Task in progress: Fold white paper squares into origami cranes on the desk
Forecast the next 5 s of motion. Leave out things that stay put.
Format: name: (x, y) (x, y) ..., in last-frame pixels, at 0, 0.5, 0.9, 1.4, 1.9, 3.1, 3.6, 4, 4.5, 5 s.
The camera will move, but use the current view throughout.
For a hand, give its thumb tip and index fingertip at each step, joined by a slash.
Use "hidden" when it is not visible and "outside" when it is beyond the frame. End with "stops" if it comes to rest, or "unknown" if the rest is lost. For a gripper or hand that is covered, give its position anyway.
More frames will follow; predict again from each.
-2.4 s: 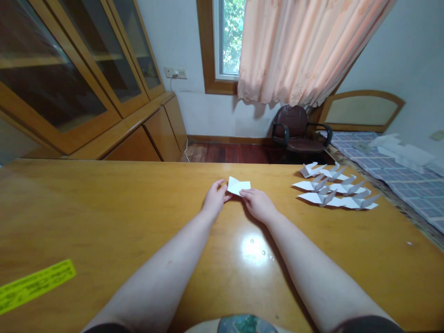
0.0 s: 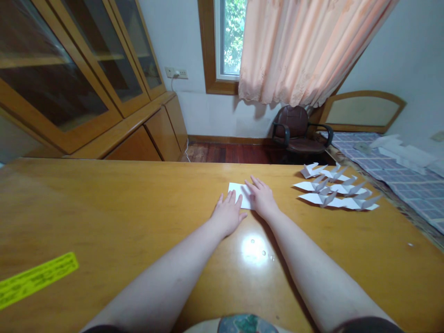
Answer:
partly folded white origami paper: (240, 195) (240, 194) (241, 194) (241, 194) (240, 194) (243, 206) (240, 202) (245, 193) stops
left hand: (245, 214)/(243, 196) (240, 207)/(237, 190) (241, 207)/(241, 194) (238, 202)/(239, 204) (236, 197)/(235, 199) (234, 199)/(237, 193) (233, 194)/(233, 193) (232, 199)/(237, 190) (239, 200)/(240, 190) (240, 202)/(237, 197)
right hand: (251, 195)/(244, 183) (249, 206)/(246, 187) (248, 198)/(247, 189) (250, 192)/(245, 191) (252, 192)/(246, 191) (250, 194)/(250, 198) (243, 203)/(237, 203) (240, 205)/(240, 197) (242, 204)/(240, 201) (243, 199)/(244, 205)

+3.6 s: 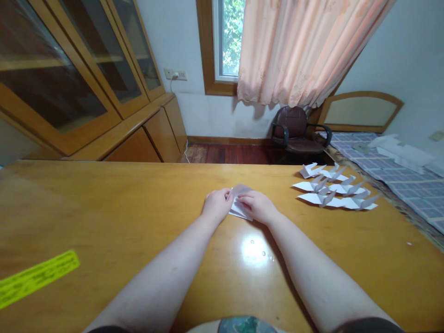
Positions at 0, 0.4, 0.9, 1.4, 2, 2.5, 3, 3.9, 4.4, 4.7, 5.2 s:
partly folded white origami paper: (239, 203) (245, 193) (244, 195) (241, 194) (240, 196) (237, 197) (237, 196) (234, 201) (233, 199) (233, 199) (236, 195)
left hand: (232, 195)/(232, 194) (231, 199)/(236, 191) (238, 201)/(240, 190) (240, 202)/(237, 198) (234, 201)/(234, 188) (232, 198)/(230, 201) (233, 197)/(229, 202) (225, 185)/(226, 186) (228, 197)/(216, 178) (227, 196)/(211, 174) (234, 208)/(236, 208)
right hand: (242, 203)/(236, 203) (240, 206)/(240, 197) (241, 204)/(240, 201) (243, 199)/(244, 205) (243, 201)/(241, 194) (239, 205)/(236, 204) (237, 213)/(231, 211) (235, 217)/(229, 217) (237, 208)/(234, 209) (238, 207)/(237, 208) (240, 207)/(239, 209)

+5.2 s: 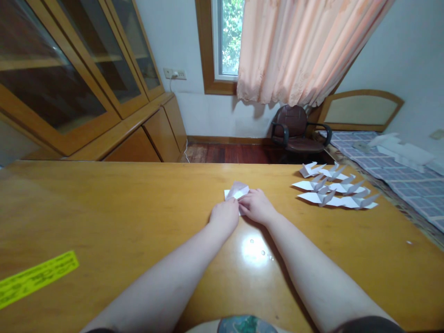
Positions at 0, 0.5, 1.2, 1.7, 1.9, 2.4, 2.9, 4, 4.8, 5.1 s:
left hand: (234, 208)/(236, 207) (241, 212)/(238, 201) (241, 213)/(238, 200) (238, 209)/(237, 195) (239, 209)/(236, 194) (239, 211)/(237, 194) (243, 215)/(236, 193) (238, 205)/(236, 198) (236, 204)/(237, 200) (238, 209)/(242, 197)
right hand: (239, 206)/(239, 209) (244, 196)/(243, 190) (241, 199)/(237, 192) (243, 201)/(237, 192) (242, 205)/(237, 192) (240, 207)/(236, 192) (239, 210)/(236, 192) (244, 200)/(244, 195) (242, 202)/(246, 199) (242, 209)/(245, 205)

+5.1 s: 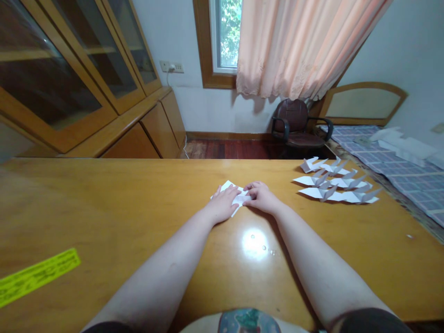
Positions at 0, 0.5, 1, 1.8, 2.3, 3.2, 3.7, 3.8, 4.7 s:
partly folded white origami paper: (236, 195) (237, 195) (239, 195) (239, 195) (240, 195) (238, 195) (250, 203) (250, 202) (242, 205)
left hand: (238, 204)/(242, 193) (238, 205)/(239, 188) (240, 205)/(241, 188) (238, 202)/(242, 189) (238, 202)/(241, 189) (238, 199)/(238, 189) (240, 206)/(248, 202) (242, 207)/(249, 202) (237, 201)/(237, 199)
right hand: (243, 205)/(246, 200) (245, 201)/(248, 199) (246, 198)/(252, 196) (247, 197)/(255, 195) (253, 191)/(260, 194) (242, 195)/(241, 195) (249, 190)/(245, 187) (250, 189)/(246, 186) (244, 203)/(240, 199)

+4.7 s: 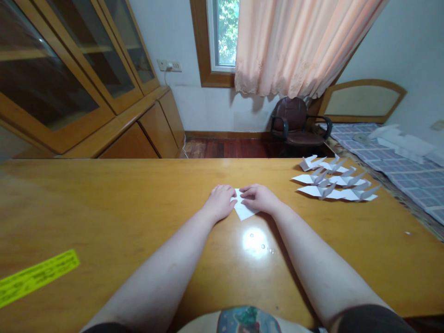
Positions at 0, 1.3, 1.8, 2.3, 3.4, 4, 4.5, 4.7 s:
partly folded white origami paper: (241, 204) (240, 204) (241, 204) (240, 203) (242, 193) stops
left hand: (236, 201)/(236, 198) (235, 198)/(235, 196) (236, 197)/(235, 196) (236, 197)/(235, 196) (231, 195)/(233, 194) (247, 214)/(238, 196) stops

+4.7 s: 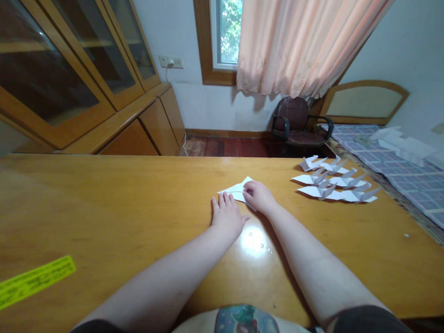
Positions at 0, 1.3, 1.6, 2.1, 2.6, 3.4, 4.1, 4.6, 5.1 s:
partly folded white origami paper: (239, 191) (247, 189) (245, 184) (227, 189) (222, 189) stops
left hand: (248, 215)/(233, 195) (230, 198)/(231, 194) (239, 204)/(241, 207) (240, 206)/(241, 204) (239, 202)/(238, 203) (237, 200)/(236, 200) stops
right hand: (246, 193)/(245, 195) (244, 193)/(246, 194) (247, 189)/(250, 189) (243, 198)/(239, 194) (242, 200)/(239, 200) (243, 201)/(243, 200) (246, 207)/(243, 200) (242, 198)/(241, 196) (242, 204)/(240, 196)

